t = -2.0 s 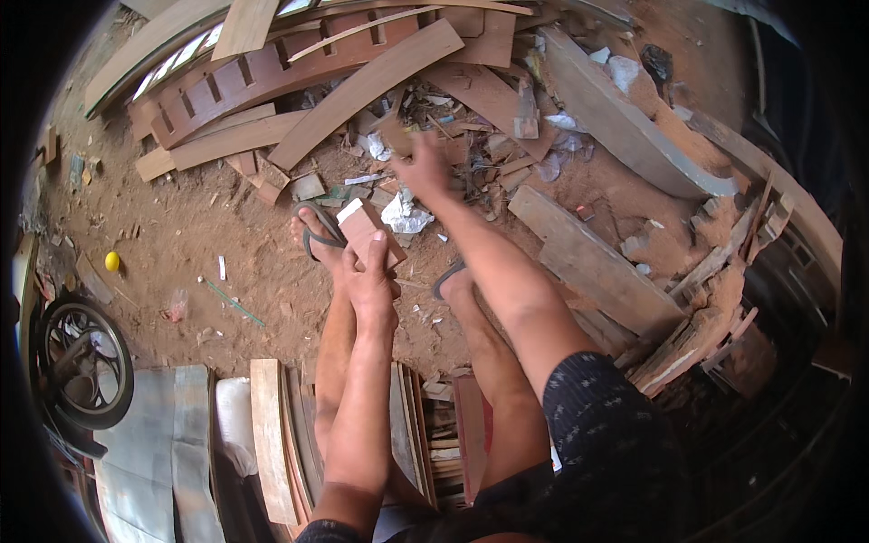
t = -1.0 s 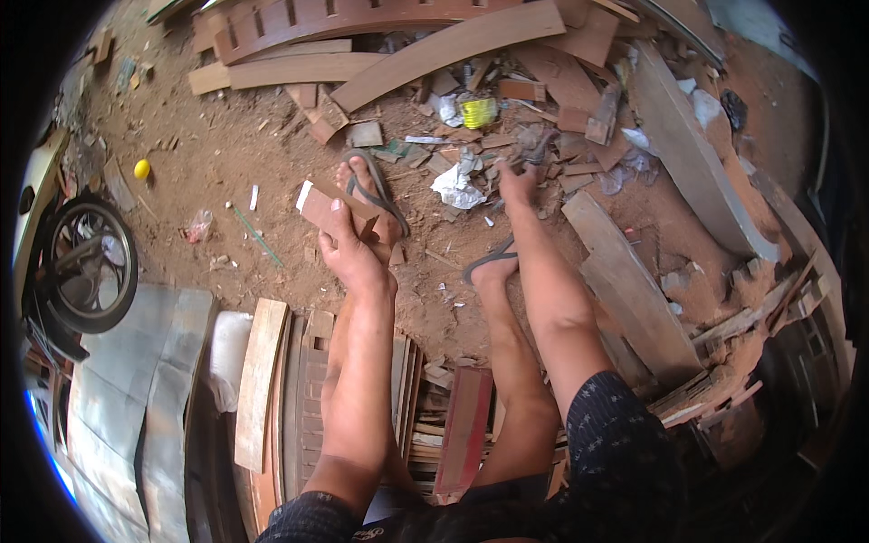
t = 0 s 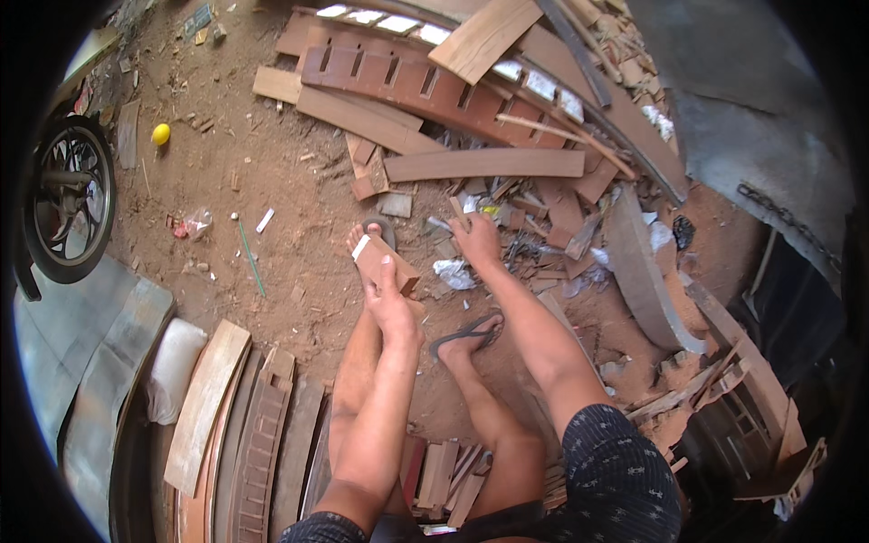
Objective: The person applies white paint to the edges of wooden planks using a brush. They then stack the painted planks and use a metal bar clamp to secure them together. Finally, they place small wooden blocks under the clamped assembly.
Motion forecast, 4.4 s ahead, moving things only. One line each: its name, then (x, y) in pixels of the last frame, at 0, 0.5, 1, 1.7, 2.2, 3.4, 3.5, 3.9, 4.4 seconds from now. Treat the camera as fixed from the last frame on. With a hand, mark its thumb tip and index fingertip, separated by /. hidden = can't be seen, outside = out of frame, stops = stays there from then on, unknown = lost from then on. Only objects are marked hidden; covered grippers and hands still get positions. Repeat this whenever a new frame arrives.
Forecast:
reddish wooden block with a white end: (384, 265) (415, 226) (413, 231) (408, 248) (415, 251) (412, 273) (416, 273) (423, 278) (425, 274)
wide light tan plank: (485, 37) (491, 22) (554, 6) hidden hidden hidden hidden hidden hidden
bunch of slotted reddish-brown planks: (434, 90) (434, 90) (434, 90) (434, 90) (432, 98) (419, 137) stops
left hand: (386, 260)/(387, 262) (419, 220)/(417, 224) (417, 226)/(418, 231) (412, 244)/(413, 247) (419, 248)/(418, 251) (417, 269)/(418, 271) (420, 269)/(421, 272) (427, 274)/(427, 277) (431, 270)/(430, 274)
right hand: (446, 223)/(461, 213) (449, 76)/(461, 47) (618, 78)/(631, 61) (514, 68)/(537, 50) (454, 112)/(468, 69) (448, 171)/(473, 130) (443, 175)/(466, 138) (449, 169)/(469, 132) (543, 134)/(546, 133)

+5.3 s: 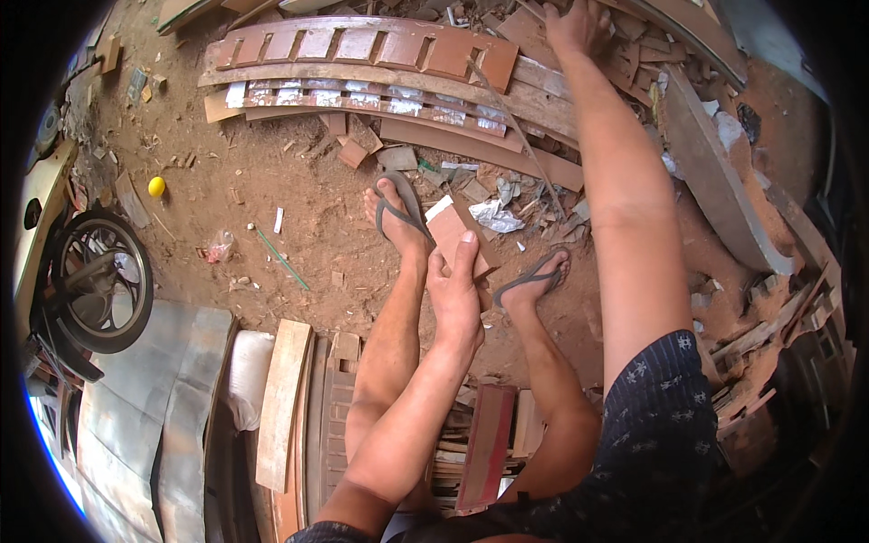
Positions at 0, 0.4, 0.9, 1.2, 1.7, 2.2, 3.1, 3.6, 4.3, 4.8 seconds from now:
reddish wooden block with a white end: (456, 238) (466, 227) (474, 231) (468, 233) (476, 226) (515, 279) (481, 280) (526, 268) (545, 268) (531, 249)
rough pale wooden block: hidden hidden (485, 46) (465, 26) stops
small reddish-brown wooden block: hidden hidden hidden (582, 53) (619, 84) (586, 331) (584, 57) stops
short weathered grey plank: hidden hidden hidden hidden hidden hidden hidden (659, 152) (612, 61) (601, 47)
left hand: (469, 238)/(466, 237) (477, 226)/(472, 227) (482, 229)/(479, 236) (474, 232)/(474, 237) (451, 222)/(480, 222) (499, 285)/(510, 255) (481, 280)/(482, 287) (527, 265)/(522, 270) (550, 266)/(539, 271) (540, 244)/(522, 236)
right hand: (550, 6)/outside (547, 18)/(573, 6) (494, 82)/(526, 52) (562, 50)/(569, 42) (625, 88)/(635, 81) (621, 322)/(642, 281) (644, 139)/(650, 143) (658, 152)/(674, 161) (711, 128)/(702, 130) (711, 101)/(714, 89)

